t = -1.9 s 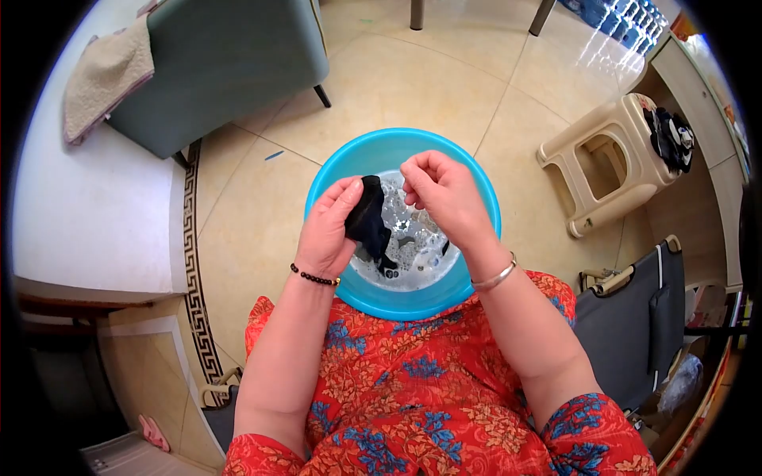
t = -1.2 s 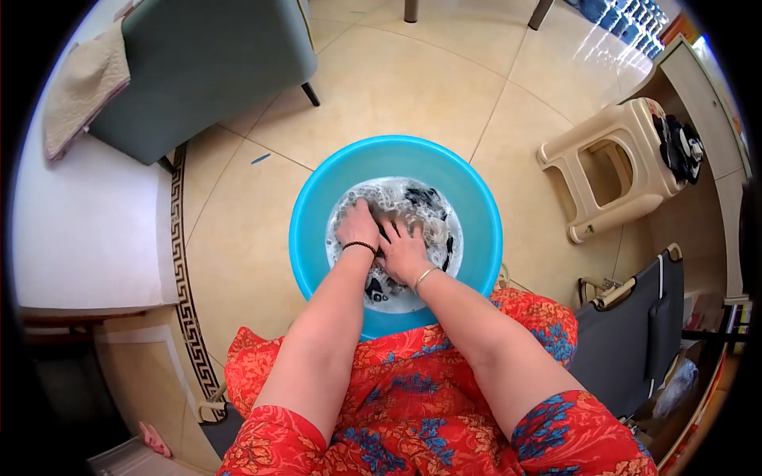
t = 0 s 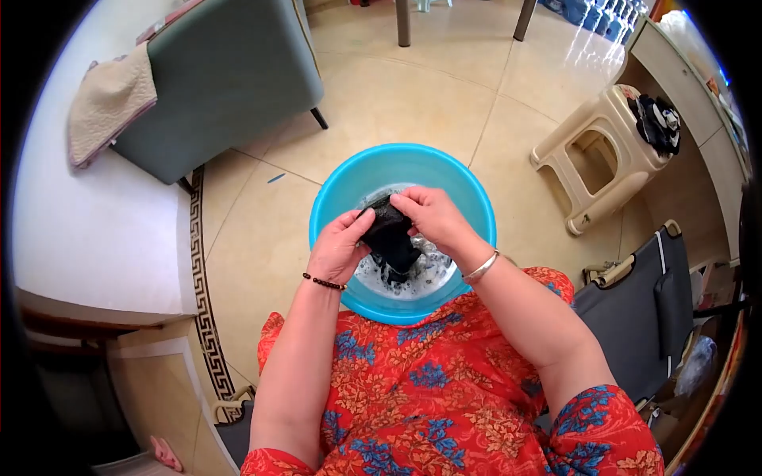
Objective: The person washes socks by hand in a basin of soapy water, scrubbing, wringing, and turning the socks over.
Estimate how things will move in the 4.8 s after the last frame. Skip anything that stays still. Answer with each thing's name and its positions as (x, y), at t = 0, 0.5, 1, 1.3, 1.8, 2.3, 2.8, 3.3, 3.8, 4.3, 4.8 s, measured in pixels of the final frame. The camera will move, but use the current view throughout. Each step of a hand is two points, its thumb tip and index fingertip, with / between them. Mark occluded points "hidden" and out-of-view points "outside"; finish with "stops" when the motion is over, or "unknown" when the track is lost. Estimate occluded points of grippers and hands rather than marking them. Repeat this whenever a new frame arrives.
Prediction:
black sock: (388, 233) (389, 217) (378, 214) (384, 215) (378, 216) (388, 209) (393, 223) (381, 229) stops
left hand: (373, 213)/(380, 211) (376, 213)/(381, 204) (368, 201)/(364, 184) (367, 202)/(364, 186) (358, 201)/(363, 187) (364, 195)/(371, 191) (390, 201)/(390, 200) (375, 197)/(386, 195) (362, 190)/(376, 190) (355, 189)/(372, 190) (352, 188)/(369, 189)
right hand: (393, 196)/(391, 208) (400, 178)/(396, 197) (385, 196)/(384, 191) (401, 177)/(397, 189) (394, 188)/(396, 193) (398, 189)/(397, 194) (394, 187)/(391, 194) (414, 169)/(410, 190) (390, 203)/(395, 208) (409, 179)/(406, 195) (386, 202)/(389, 208)

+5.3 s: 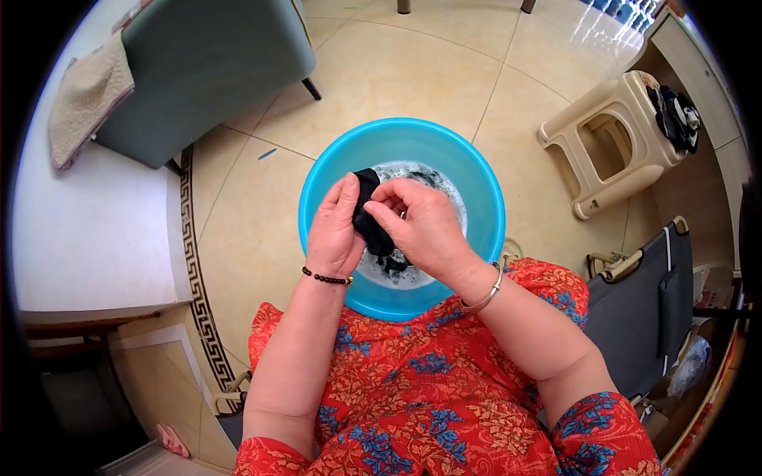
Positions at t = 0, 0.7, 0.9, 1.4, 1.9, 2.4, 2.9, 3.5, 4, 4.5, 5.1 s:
black sock: (370, 219) (373, 221) (378, 219) (377, 219) (375, 225) (377, 224) (377, 220) (378, 223) (377, 210) (378, 219) (386, 220)
left hand: (348, 178)/(366, 176) (355, 182)/(368, 186) (358, 182)/(372, 185) (367, 190)/(381, 189) (362, 193)/(377, 188) (361, 193)/(377, 187) (368, 195)/(380, 189) (371, 199)/(379, 188) (358, 192)/(362, 178) (370, 203)/(360, 192) (375, 208)/(366, 198)
right hand: (376, 207)/(383, 202) (385, 187)/(391, 192) (392, 184)/(390, 193) (393, 180)/(394, 185) (398, 181)/(399, 180) (409, 173)/(410, 185) (404, 185)/(406, 186) (392, 185)/(397, 186) (385, 191)/(387, 185) (385, 199)/(380, 196) (392, 192)/(385, 193)

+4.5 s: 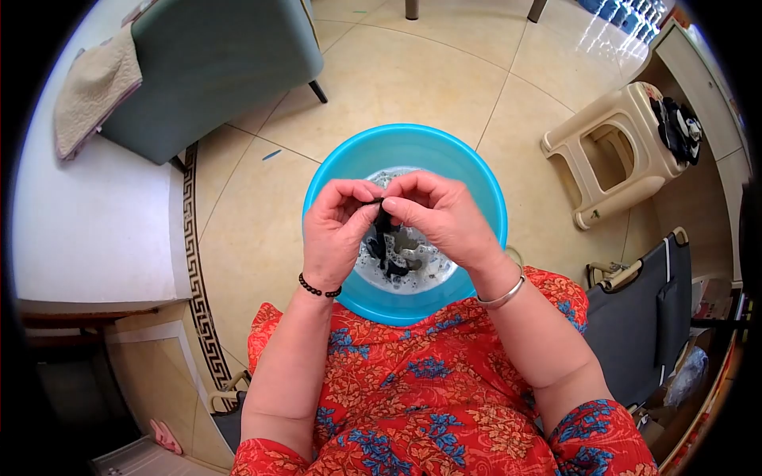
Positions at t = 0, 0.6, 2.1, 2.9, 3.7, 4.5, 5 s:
left hand: (376, 207)/(367, 195) (381, 212)/(372, 202) (380, 201)/(382, 197) (376, 198)/(387, 185) (357, 193)/(369, 184) (359, 193)/(374, 183) (372, 198)/(384, 192)
right hand: (392, 203)/(387, 200) (399, 196)/(392, 197) (403, 188)/(400, 187) (396, 194)/(399, 190) (396, 196)/(400, 198) (395, 194)/(398, 187) (400, 191)/(401, 190)

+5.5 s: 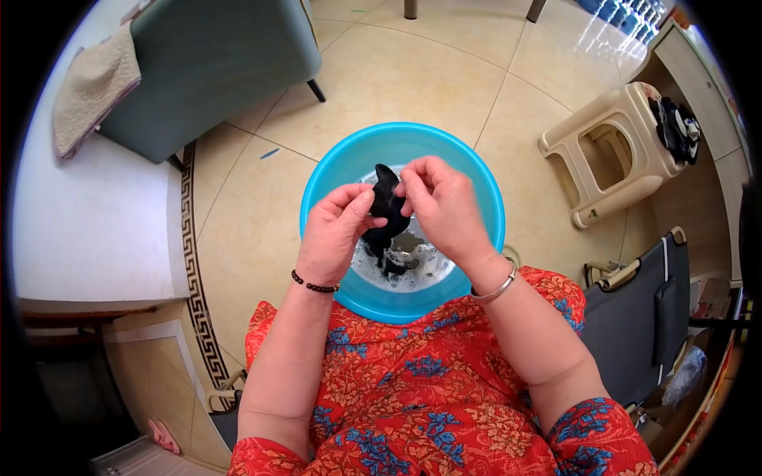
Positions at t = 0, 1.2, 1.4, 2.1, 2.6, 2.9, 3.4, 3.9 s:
black sock: (386, 211) (385, 214) (384, 215) (381, 222) (383, 228) (384, 242) (385, 219) (379, 246)
left hand: (366, 195)/(376, 189) (361, 195)/(375, 190) (354, 189)/(367, 184) (351, 189)/(368, 184) (383, 196)/(372, 186) (376, 205)/(366, 193) (387, 209)/(376, 186) (357, 214)/(362, 212)
right hand: (404, 176)/(404, 182) (402, 184)/(404, 185) (397, 187)/(403, 190) (390, 187)/(394, 177) (399, 194)/(402, 184) (392, 231)/(386, 212) (393, 203)/(383, 178) (388, 200)/(383, 216)

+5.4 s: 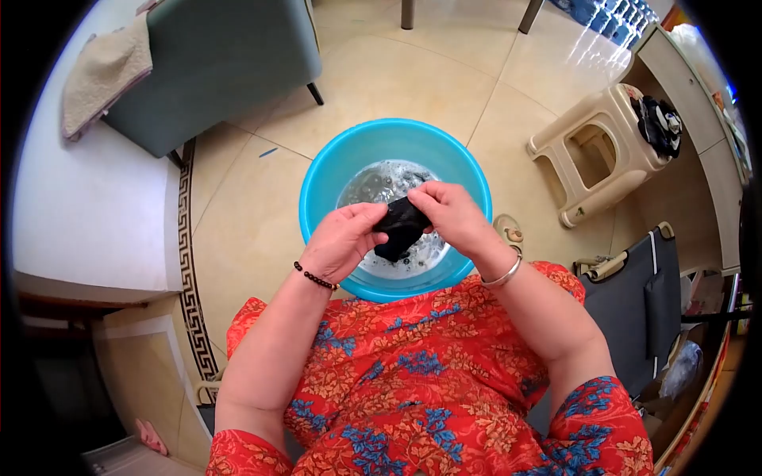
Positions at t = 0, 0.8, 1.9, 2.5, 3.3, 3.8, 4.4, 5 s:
black sock: (400, 227) (391, 215) (390, 223) (395, 223) (396, 218) stops
left hand: (372, 200)/(385, 206) (376, 201)/(384, 199) (373, 193)/(386, 194) (383, 202)/(391, 196) (383, 201)/(393, 194) (380, 198)/(391, 193) (372, 195)/(386, 191) (369, 192)/(380, 188)
right hand: (411, 195)/(410, 208) (407, 186)/(409, 190) (397, 201)/(402, 201) (401, 194)/(403, 197) (406, 193)/(407, 197) (400, 193)/(402, 199) (406, 191)/(407, 193) (407, 191)/(413, 190)

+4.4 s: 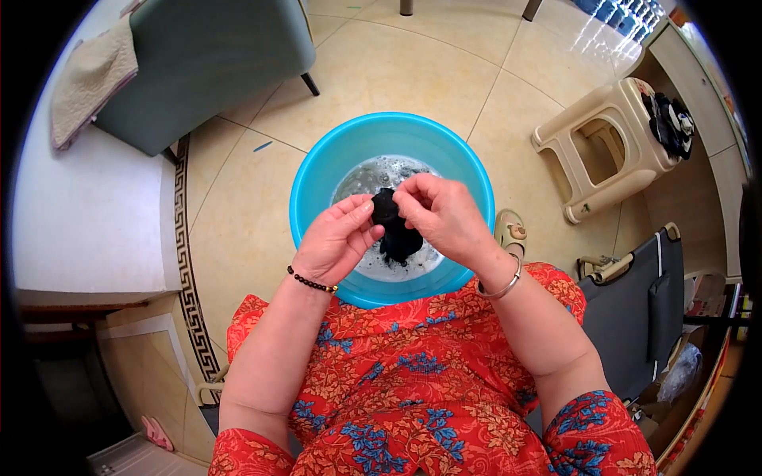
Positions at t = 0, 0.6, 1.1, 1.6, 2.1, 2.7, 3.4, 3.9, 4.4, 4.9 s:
left hand: (364, 203)/(379, 198) (361, 200)/(373, 195) (366, 201)/(375, 196) (362, 200)/(369, 192) (371, 205)/(375, 187) (375, 210)/(368, 188) (383, 217)/(375, 189) (375, 210)/(373, 190) (384, 211)/(390, 204) (369, 198)/(379, 201)

